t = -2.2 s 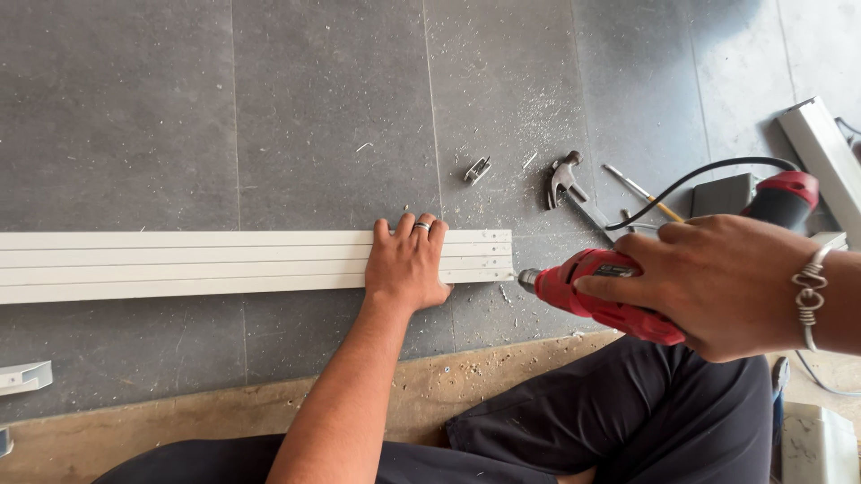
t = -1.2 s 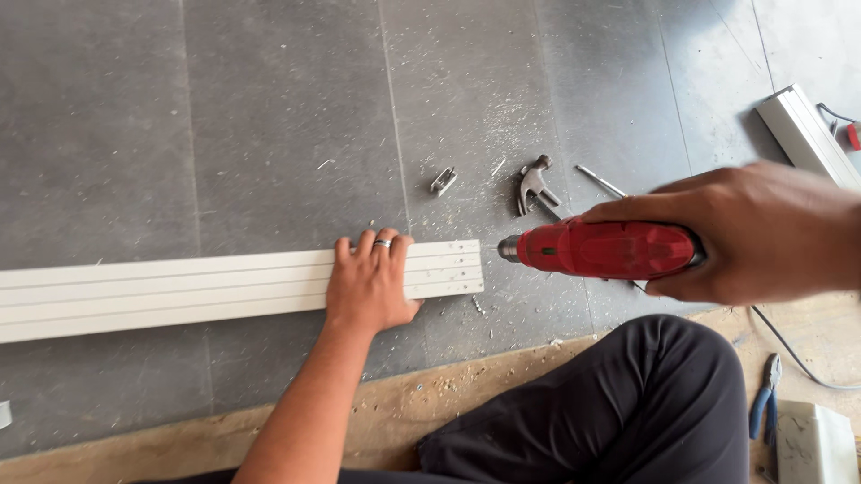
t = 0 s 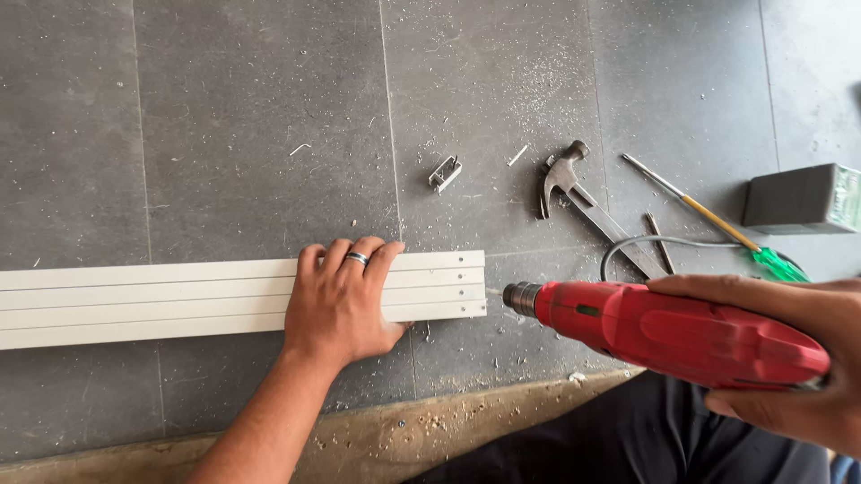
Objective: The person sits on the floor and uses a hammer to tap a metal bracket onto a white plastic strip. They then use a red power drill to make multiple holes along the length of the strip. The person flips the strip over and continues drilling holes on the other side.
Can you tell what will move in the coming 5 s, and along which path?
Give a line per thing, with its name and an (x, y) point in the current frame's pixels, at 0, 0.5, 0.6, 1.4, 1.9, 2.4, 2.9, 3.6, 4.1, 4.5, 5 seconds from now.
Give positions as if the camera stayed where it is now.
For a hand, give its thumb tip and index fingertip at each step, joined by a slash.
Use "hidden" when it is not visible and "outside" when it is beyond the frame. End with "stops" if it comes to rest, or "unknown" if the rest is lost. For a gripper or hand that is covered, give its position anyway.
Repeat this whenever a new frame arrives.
red power drill: (673, 332) (654, 337) (652, 337) (593, 351) (586, 351) (588, 353) (585, 358) (543, 339) (627, 319) (613, 305) (601, 300)
left hand: (395, 322)/(391, 239) (390, 325)/(385, 244) (388, 327)/(385, 243) (377, 329)/(374, 249) (374, 332)/(373, 251) (373, 331)/(375, 252) (376, 330)/(375, 252) (375, 330)/(372, 249) (383, 334)/(372, 252) stops
right hand: (705, 403)/(663, 286) (684, 419)/(643, 290) (686, 416)/(643, 290) (646, 427)/(575, 300) (654, 430)/(560, 292) (656, 432)/(559, 298) (656, 431)/(558, 306) (630, 398)/(501, 299) (678, 407)/(609, 264) (663, 391)/(604, 256) (641, 380)/(588, 251)

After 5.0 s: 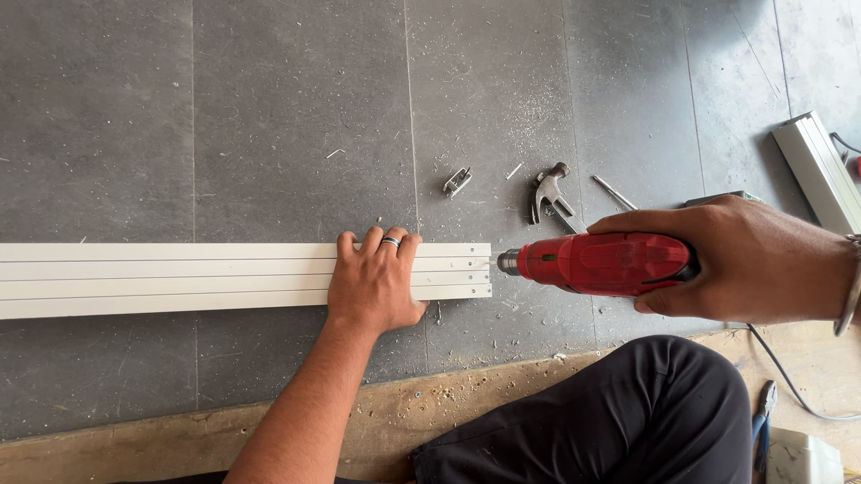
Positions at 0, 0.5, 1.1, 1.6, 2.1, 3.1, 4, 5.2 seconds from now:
red power drill: (605, 263) (591, 281) (591, 271) (578, 258) (575, 257) (658, 255) (671, 261) (604, 237)
long white strip: (245, 251) (245, 251) (245, 251) (245, 251) (245, 251) (237, 249) (258, 228) (258, 228)
long white strip: (245, 268) (245, 268) (245, 268) (245, 268) (245, 268) (241, 265) (236, 267) (270, 273)
left hand: (417, 306)/(409, 240) (411, 303)/(409, 237) (407, 303)/(407, 238) (407, 297)/(405, 231) (439, 291)/(400, 234) (476, 269)/(421, 224) (449, 279)/(440, 238) (406, 252)/(410, 226)
right hand: (635, 314)/(594, 231) (643, 324)/(576, 249) (652, 305)/(563, 241) (631, 290)/(540, 233) (632, 288)/(531, 234) (699, 307)/(650, 223) (701, 316)/(663, 234) (604, 263)/(610, 205)

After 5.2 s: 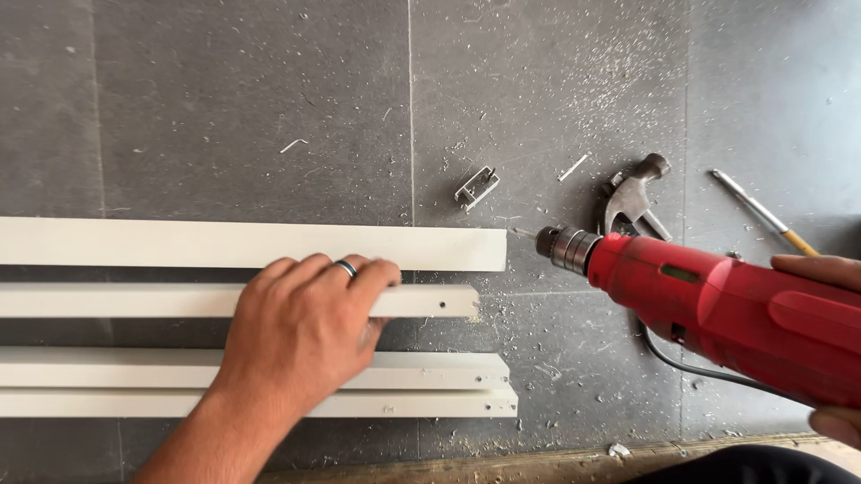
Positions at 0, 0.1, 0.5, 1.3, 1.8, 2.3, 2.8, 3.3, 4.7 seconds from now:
red power drill: (727, 312) (721, 315) (735, 325) (778, 476) (700, 475) outside outside (642, 472) outside
long white strip: (229, 300) (239, 304) (252, 319) (223, 316) (203, 311) (200, 309) (201, 306) (200, 304) (223, 311)
left hand: (374, 315)/(380, 276) (383, 320)/(390, 279) (424, 324)/(433, 297) (458, 362)/(463, 324) (457, 355)/(455, 328) (453, 356)/(446, 336) (454, 356)/(449, 330) (455, 359)/(449, 333) (497, 359)/(482, 303)
right hand: (721, 366)/(746, 250) (719, 367)/(743, 252) (779, 431)/(785, 289) outside/(769, 395) outside/(659, 386) outside/(632, 395) outside/(616, 429) outside/(601, 418) outside

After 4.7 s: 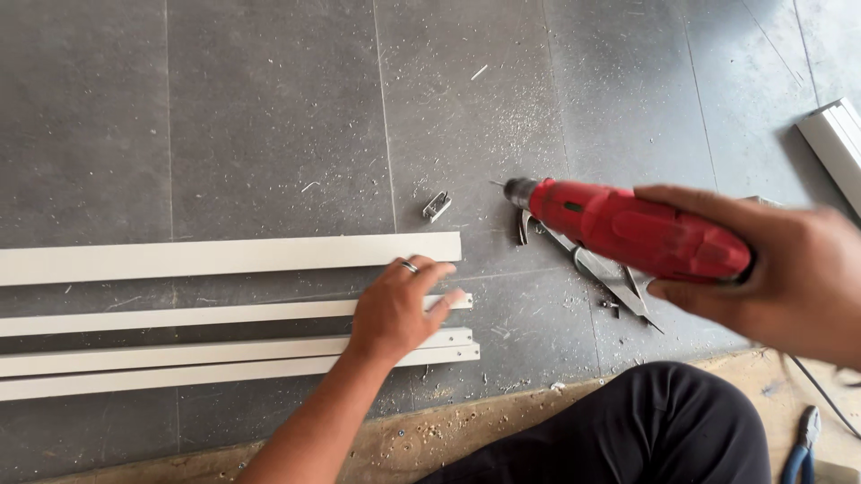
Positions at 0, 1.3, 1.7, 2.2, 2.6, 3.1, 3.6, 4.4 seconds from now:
red power drill: (632, 231) (612, 274) (604, 272) (588, 263) (548, 249) (533, 250) stops
long white strip: (231, 255) (263, 277) (257, 276) (252, 276) (239, 274) stops
left hand: (459, 297)/(447, 266) (435, 264)/(435, 244) (431, 269)/(432, 247) (431, 268)/(432, 248) (426, 263)/(422, 252) (420, 262)/(412, 258) (421, 264)/(415, 256) (424, 268)/(417, 255)
right hand: (652, 300)/(640, 201) (605, 291)/(606, 221) (596, 301)/(591, 224) (583, 306)/(557, 222) (591, 293)/(523, 223) (582, 288)/(518, 222) (593, 286)/(522, 224) (595, 278)/(518, 227)

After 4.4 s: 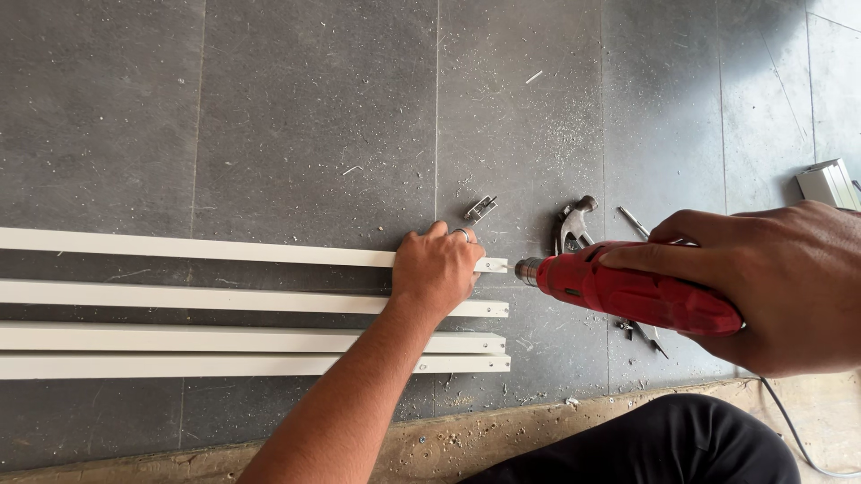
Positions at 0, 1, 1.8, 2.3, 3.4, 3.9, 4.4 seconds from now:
red power drill: (632, 288) (621, 274) (613, 271) (610, 266) (640, 313) (628, 330) (620, 334)
long white strip: (253, 251) (235, 251) (221, 249) (220, 249) (302, 298) (232, 310) (33, 382)
long white strip: (253, 300) (253, 300) (253, 300) (253, 300) (203, 288) (155, 268) (71, 276)
long white strip: (253, 339) (253, 339) (253, 339) (253, 339) (253, 339) (187, 314) (70, 338)
long white strip: (256, 364) (256, 364) (256, 364) (256, 364) (256, 364) (192, 335) (76, 360)
left hand: (474, 275)/(468, 261) (473, 278)/(468, 262) (468, 274)/(461, 265) (474, 278)/(468, 264) (530, 349)/(504, 255) (405, 358)/(432, 284) (411, 374)/(410, 314)
right hand: (702, 321)/(612, 255) (698, 316)/(588, 249) (679, 311)/(570, 262) (671, 308)/(567, 252) (696, 360)/(688, 345) (684, 393)/(676, 361) (643, 426)/(612, 356)

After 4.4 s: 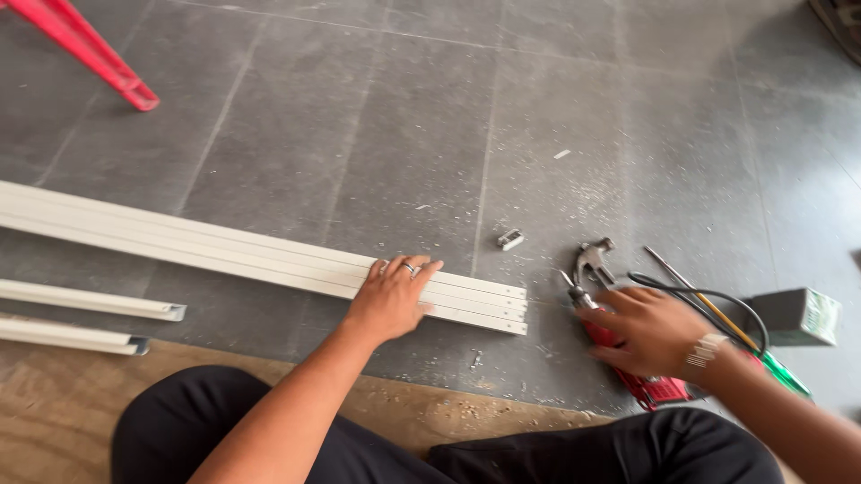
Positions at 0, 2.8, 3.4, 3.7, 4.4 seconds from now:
long white strip: (262, 242) (511, 214) (429, 153) (445, 206) (287, 242)
long white strip: (262, 254) (496, 138) (431, 166) (440, 217) (281, 258)
long white strip: (262, 265) (500, 102) (428, 196) (438, 235) (280, 271)
long white strip: (262, 276) (515, 55) (425, 223) (444, 258) (281, 281)
left hand: (428, 302)/(431, 264) (310, 164)/(189, 135) (407, 328)/(408, 92) (280, 293)/(304, 177) (380, 293)/(404, 252)

